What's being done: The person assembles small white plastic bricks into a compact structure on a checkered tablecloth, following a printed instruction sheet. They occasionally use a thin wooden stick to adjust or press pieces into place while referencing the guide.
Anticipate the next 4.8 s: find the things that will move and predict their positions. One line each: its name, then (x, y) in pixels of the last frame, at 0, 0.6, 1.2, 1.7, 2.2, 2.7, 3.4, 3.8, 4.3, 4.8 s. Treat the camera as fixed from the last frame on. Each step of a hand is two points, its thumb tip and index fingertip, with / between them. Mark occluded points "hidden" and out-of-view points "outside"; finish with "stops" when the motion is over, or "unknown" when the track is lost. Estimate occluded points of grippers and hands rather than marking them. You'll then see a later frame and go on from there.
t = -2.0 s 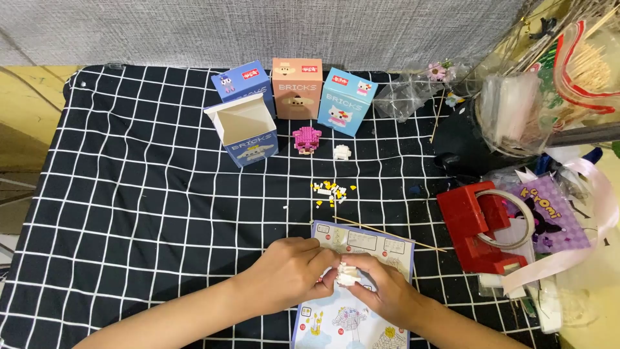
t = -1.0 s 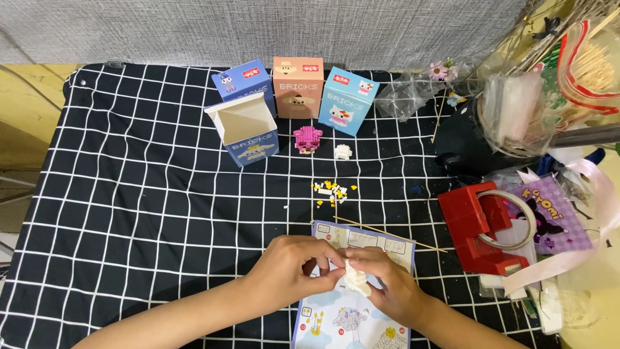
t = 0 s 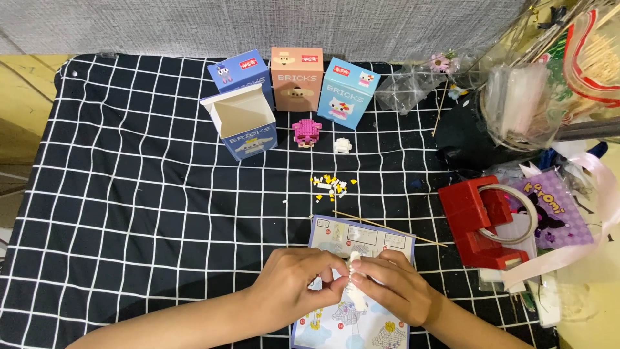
white brick model: (355, 281) (353, 276) (351, 274) (351, 273) (349, 274) (349, 273) (350, 273) (363, 281) (370, 296) (364, 291)
left hand: (349, 280)/(345, 276) (347, 273)/(340, 270) (345, 269)/(340, 263) (344, 268)/(341, 262) (342, 265)/(338, 260) (341, 267)/(338, 259) (338, 266)/(336, 261) (349, 278)/(346, 269) (355, 302)/(357, 284) (338, 275)/(349, 269)
right hand: (365, 289)/(355, 277) (361, 283)/(354, 271) (358, 282)/(351, 268) (356, 278)/(352, 265) (352, 274)/(348, 262) (354, 278)/(350, 266) (358, 283)/(352, 269) (371, 277)/(371, 271) (363, 304)/(371, 281) (356, 288)/(362, 276)

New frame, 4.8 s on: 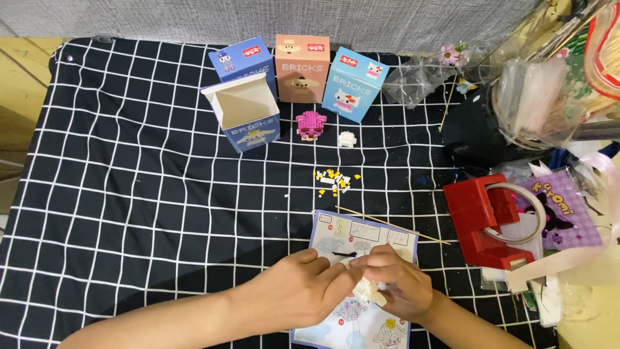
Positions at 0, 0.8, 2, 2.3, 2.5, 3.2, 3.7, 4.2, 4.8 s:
white brick model: (366, 290) (372, 283) (366, 277) (370, 285) (370, 284) (364, 281) (368, 283) (366, 283) (361, 284)
left hand: (341, 273)/(351, 268) (342, 277)/(361, 270) (351, 289)/(345, 273) (344, 277)/(366, 268) (345, 278)/(362, 272) (350, 285)/(345, 272) (353, 283)/(354, 271) (344, 276)/(357, 273) (346, 278)/(352, 265)
right hand: (358, 286)/(364, 275) (364, 285)/(373, 267) (359, 282)/(367, 265) (358, 285)/(365, 268) (356, 286)/(365, 267) (351, 285)/(358, 263) (359, 290)/(363, 266) (352, 290)/(360, 267) (352, 288)/(360, 271)

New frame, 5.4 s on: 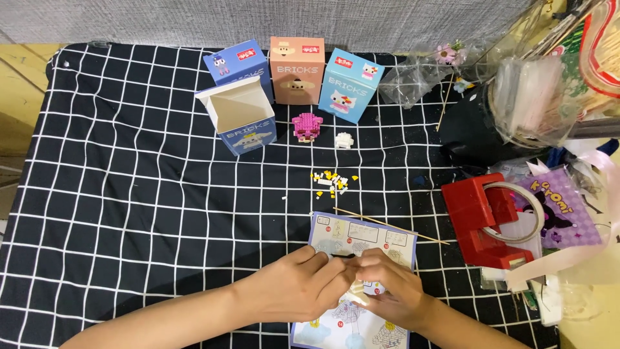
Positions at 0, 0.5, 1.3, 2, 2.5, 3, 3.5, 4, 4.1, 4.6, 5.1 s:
white brick model: (356, 291) (356, 280) (321, 218) (336, 240) (332, 235) (335, 243) (332, 238) stops
thin wooden stick: (391, 226) (391, 226) (419, 259) (450, 296) (443, 301) (438, 293) (431, 267) (424, 227) (421, 223) (422, 255) (429, 230)
left hand: (344, 288)/(346, 268) (349, 303)/(367, 247) (329, 239)/(326, 204) (340, 259)/(344, 224) (339, 252)/(342, 220) (342, 257)/(347, 227) (340, 250)/(345, 220) stops
right hand: (350, 292)/(355, 277) (353, 287)/(353, 260) (419, 243)/(408, 238) (434, 288)/(427, 277) (412, 283)/(405, 289) (372, 265)/(367, 259) (363, 252)/(363, 247) (364, 239)/(367, 234) (363, 238)/(367, 231) (359, 244)/(360, 240) (364, 240)/(364, 234)

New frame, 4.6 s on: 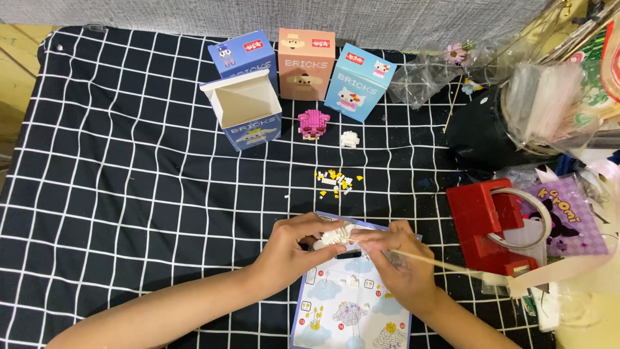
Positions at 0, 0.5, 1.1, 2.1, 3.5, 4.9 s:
white brick model: (334, 237) (337, 238) (340, 240) (335, 255) (335, 254) (336, 248)
thin wooden stick: (429, 261) (437, 236) (436, 262) (451, 296) (426, 236) (432, 304)
left hand: (343, 252)/(348, 222) (345, 253)/(349, 224) (333, 251)/(357, 222) (344, 282)/(347, 246) (348, 279)/(350, 243) (350, 271)/(347, 238)
right hand: (364, 247)/(366, 244) (369, 243)/(369, 238) (380, 246)/(383, 247) (373, 266)/(379, 264) (378, 257)/(382, 255) (365, 268)/(372, 267)

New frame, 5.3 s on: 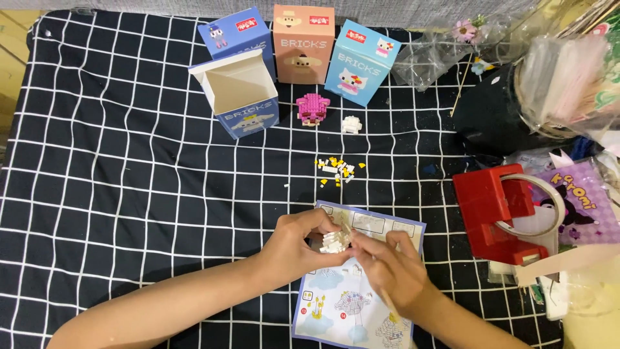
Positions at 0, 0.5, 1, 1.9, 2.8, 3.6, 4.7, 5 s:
white brick model: (335, 241) (330, 247) (331, 255) (337, 264) (342, 261) (327, 217) (313, 229) (319, 238)
thin wooden stick: (378, 284) (442, 169) (388, 158) (389, 169) stops
left hand: (353, 258)/(334, 240) (351, 266)/(335, 240) (350, 273)/(337, 248) (354, 281)/(353, 253) (342, 249)/(346, 248) (342, 233)/(341, 203) (329, 245)/(325, 216) (334, 256)/(329, 227)
right hand: (349, 258)/(362, 257) (393, 222)/(406, 190) (395, 218)/(391, 198) (352, 267)/(355, 265) (351, 260)/(353, 257) (377, 257)/(375, 254) (380, 257)/(369, 247) (379, 258)/(368, 248)

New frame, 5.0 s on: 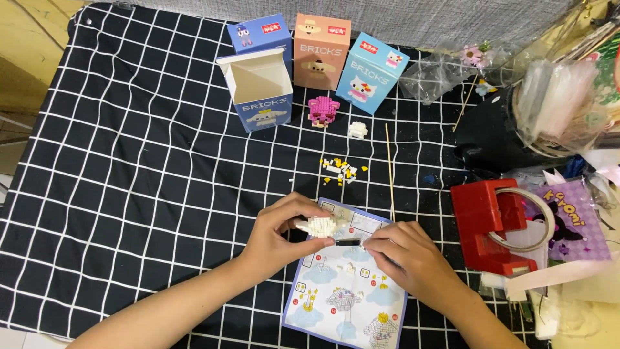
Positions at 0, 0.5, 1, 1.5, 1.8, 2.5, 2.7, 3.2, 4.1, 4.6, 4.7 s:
white brick model: (318, 227) (319, 230) (321, 231) (326, 237) (326, 237) (328, 240) (329, 241) (329, 242) (330, 248) (334, 262) (334, 261)
left hand: (330, 245)/(328, 217) (333, 248)/(329, 221) (334, 250)/(330, 221) (335, 255)/(341, 230) (335, 255)/(341, 230) (336, 260)/(342, 231) (336, 260)/(342, 232) (335, 260)/(343, 232) (337, 269)/(342, 239) (343, 284)/(347, 252) (342, 283)/(347, 250)
right hand: (373, 256)/(364, 245) (373, 256)/(363, 245) (372, 256)/(363, 246) (372, 257)/(363, 246) (371, 257)/(363, 247) (370, 259)/(362, 247) (369, 259)/(363, 247) (369, 258)/(363, 247) (369, 252)/(367, 243) (353, 272)/(354, 263) (353, 272)/(355, 261)

